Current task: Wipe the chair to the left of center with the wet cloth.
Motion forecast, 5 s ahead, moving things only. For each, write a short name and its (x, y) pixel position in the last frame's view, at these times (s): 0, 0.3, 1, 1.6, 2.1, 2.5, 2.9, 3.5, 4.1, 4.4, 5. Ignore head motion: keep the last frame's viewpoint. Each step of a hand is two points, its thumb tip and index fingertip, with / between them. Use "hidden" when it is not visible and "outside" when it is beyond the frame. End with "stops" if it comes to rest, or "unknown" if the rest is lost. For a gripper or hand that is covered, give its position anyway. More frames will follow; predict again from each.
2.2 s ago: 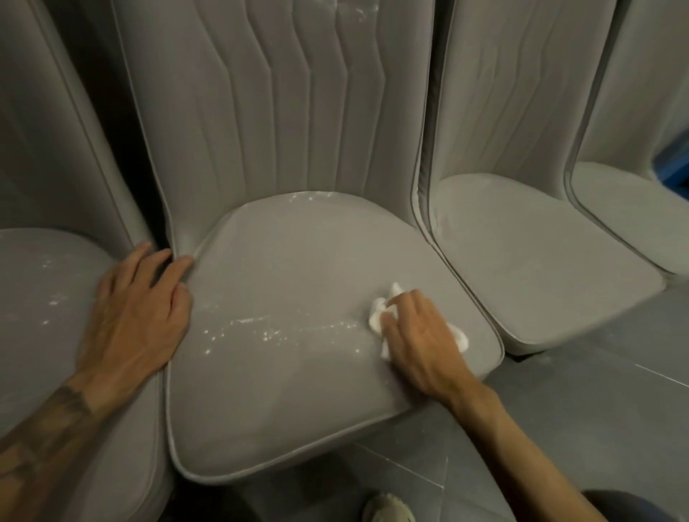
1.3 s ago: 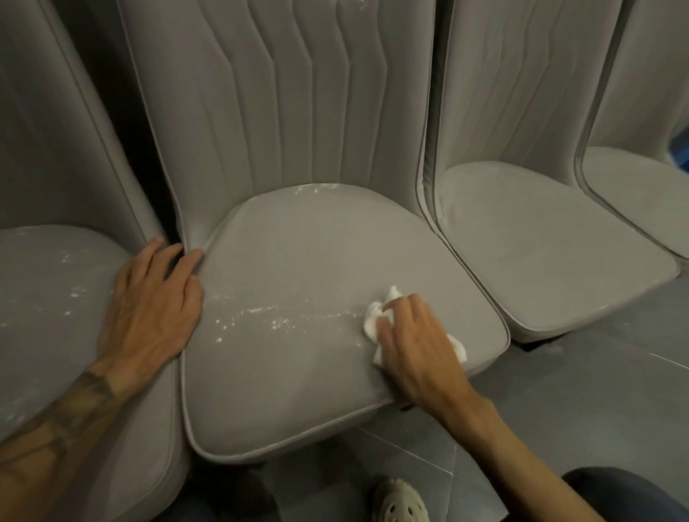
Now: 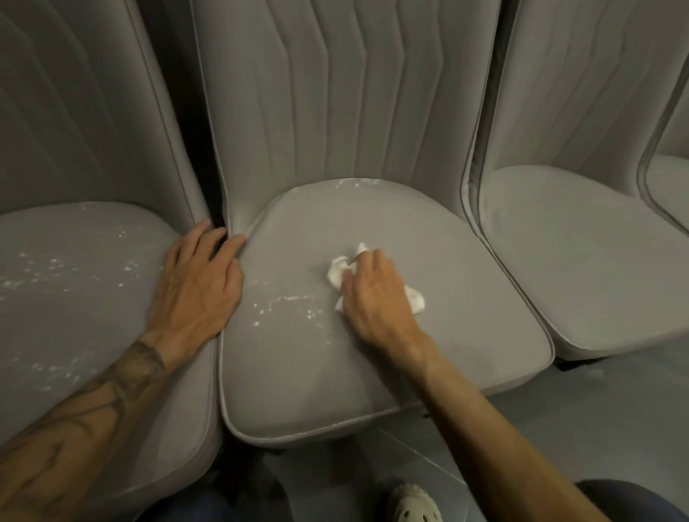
white cloth: (368, 282) (362, 255) (276, 267) (259, 300) (260, 365) (254, 381) (276, 386) (366, 364) (350, 392) (412, 372) (232, 410)
left hand: (231, 261)/(234, 238) (225, 263)/(230, 242) (194, 277)/(192, 264) (207, 287)/(195, 268) (210, 288)/(195, 265) (212, 287)/(196, 265) (223, 302)/(214, 291) (226, 304)/(214, 288) (225, 305)/(213, 290) (215, 323)/(206, 304) (197, 325)/(198, 311)
right hand: (352, 270)/(357, 265) (351, 242)/(356, 237) (253, 262)/(264, 259) (234, 296)/(244, 294) (226, 369)/(239, 359) (218, 388)/(231, 377) (244, 391)/(257, 388) (344, 353)/(345, 352) (334, 383)/(336, 366) (398, 365)/(398, 354) (211, 407)/(224, 383)

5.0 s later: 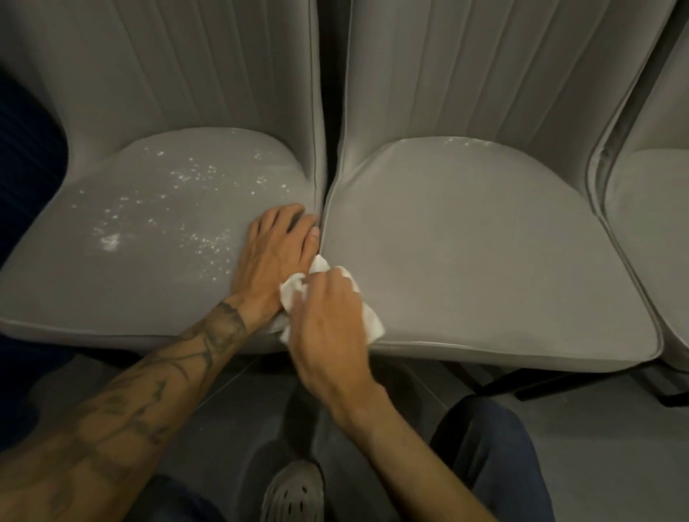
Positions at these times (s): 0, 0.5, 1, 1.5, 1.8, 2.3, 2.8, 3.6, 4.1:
white cloth: (325, 302) (339, 304) (338, 313) (388, 325) (424, 332) (470, 296) (487, 185) (499, 152) (433, 146)
left hand: (308, 232)/(308, 225) (305, 230)/(305, 220) (311, 232)/(307, 222) (311, 230)/(308, 221) (312, 231)/(309, 221) (317, 232)/(311, 226) (355, 184)/(349, 174) (351, 178)/(349, 168) (352, 178)/(349, 167)
right hand: (312, 292)/(321, 282) (315, 314)/(325, 302) (304, 334)/(314, 303) (363, 316)/(373, 302) (391, 323)/(408, 320) (444, 275)/(457, 278) (475, 165)/(490, 167) (490, 145)/(496, 141) (422, 152)/(429, 142)

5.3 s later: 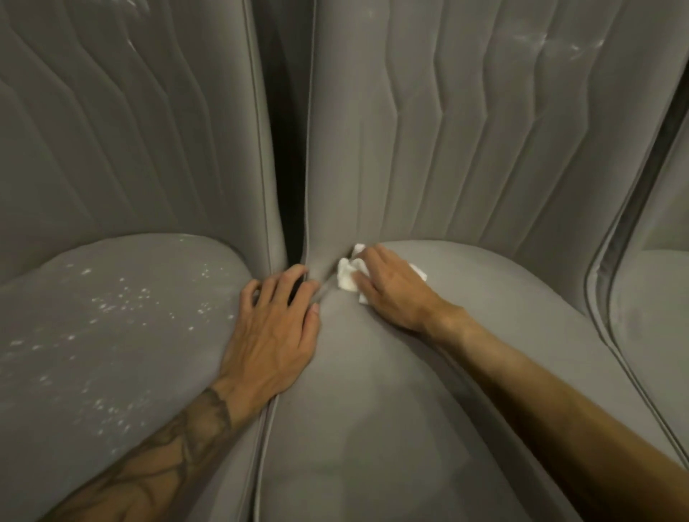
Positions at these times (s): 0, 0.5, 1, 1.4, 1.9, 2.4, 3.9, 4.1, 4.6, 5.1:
white cloth: (372, 272) (376, 265) (350, 297) (368, 277) (362, 277) (344, 315) (558, 42) outside outside outside
left hand: (310, 308)/(309, 290) (307, 309)/(308, 291) (305, 311)/(307, 290) (303, 310)/(299, 285) (300, 310)/(300, 286) (301, 309)/(298, 287) (371, 12)/outside (368, 15)/outside (365, 18)/outside (371, 15)/outside
right hand: (358, 272)/(363, 262) (360, 260)/(365, 250) (336, 298)/(339, 293) (355, 274)/(357, 270) (346, 279)/(350, 265) (329, 312)/(330, 307) (531, 45)/(548, 16) outside outside outside

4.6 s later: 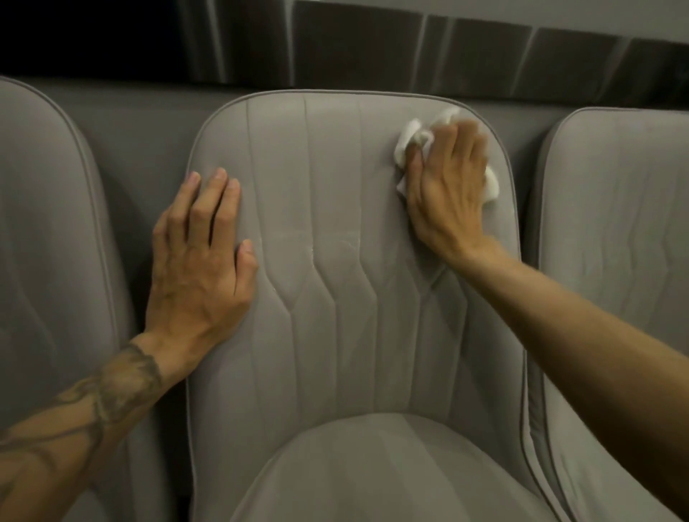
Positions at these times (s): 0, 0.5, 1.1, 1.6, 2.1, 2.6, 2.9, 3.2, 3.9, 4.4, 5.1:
white cloth: (441, 160) (434, 200) (458, 148) (435, 228) (409, 319) (412, 252) (394, 242) (365, 245) (331, 219) (331, 189) (311, 307)
right hand: (418, 147)/(433, 138) (409, 194)/(424, 182) (438, 136)/(462, 113) (408, 225)/(421, 207) (390, 323)/(393, 300) (389, 248)/(403, 222) (369, 238)/(381, 210) (344, 247)/(352, 228) (308, 219)/(322, 198) (305, 189)/(317, 171) (286, 309)/(293, 290)

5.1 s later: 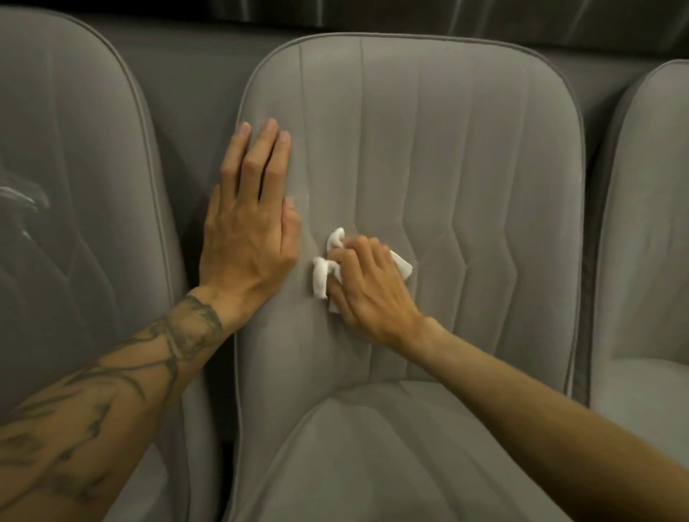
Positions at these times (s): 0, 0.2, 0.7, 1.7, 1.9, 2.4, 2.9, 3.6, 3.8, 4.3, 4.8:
white cloth: (353, 270) (384, 166) (366, 243) (326, 158) (319, 203) (316, 142) (306, 191) (308, 313) (298, 323) (297, 409) (317, 448)
left hand: (280, 199)/(273, 131) (281, 199)/(272, 131) (281, 198)/(274, 130) (265, 196)/(257, 135) (262, 210)/(255, 143) (249, 247)/(232, 179) (237, 248)/(229, 183) (236, 247)/(229, 185) (235, 247)/(228, 185) (236, 248)/(228, 185) (233, 389)/(230, 324)
right hand: (329, 271)/(335, 253) (358, 162)/(372, 142) (344, 237)/(352, 227) (301, 144)/(314, 128) (286, 196)/(302, 183) (285, 126)/(302, 118) (283, 178)/(297, 170) (286, 315)/(294, 299) (282, 317)/(292, 308) (278, 398)/(284, 397) (284, 449)/(295, 435)

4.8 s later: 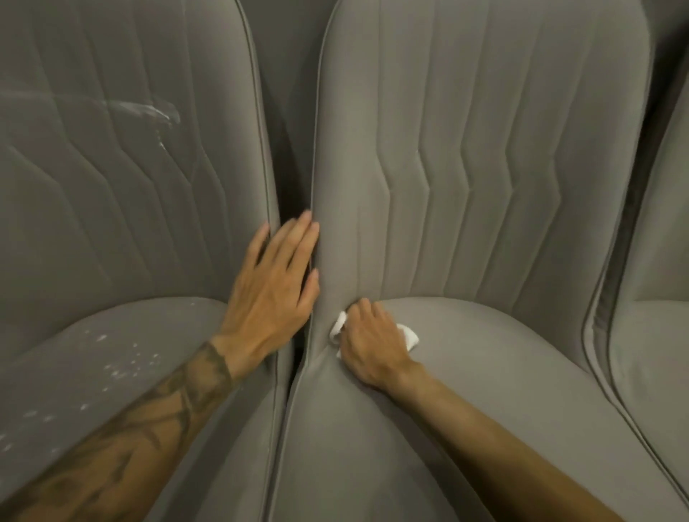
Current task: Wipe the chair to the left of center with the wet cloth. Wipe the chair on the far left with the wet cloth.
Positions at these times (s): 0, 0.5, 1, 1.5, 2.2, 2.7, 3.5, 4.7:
white cloth: (368, 334) (324, 379) (248, 398) (218, 409) (191, 361) (209, 345) (152, 351) (122, 331)
left hand: (313, 271)/(310, 224) (180, 443)/(183, 402) outside/(6, 433) outside outside outside outside outside
right hand: (343, 330)/(351, 324) (298, 365)/(310, 359) (220, 388)/(245, 371) (193, 390)/(222, 380) (169, 347)/(197, 341) (184, 338)/(208, 331) (127, 344)/(149, 342) (95, 321)/(118, 322)

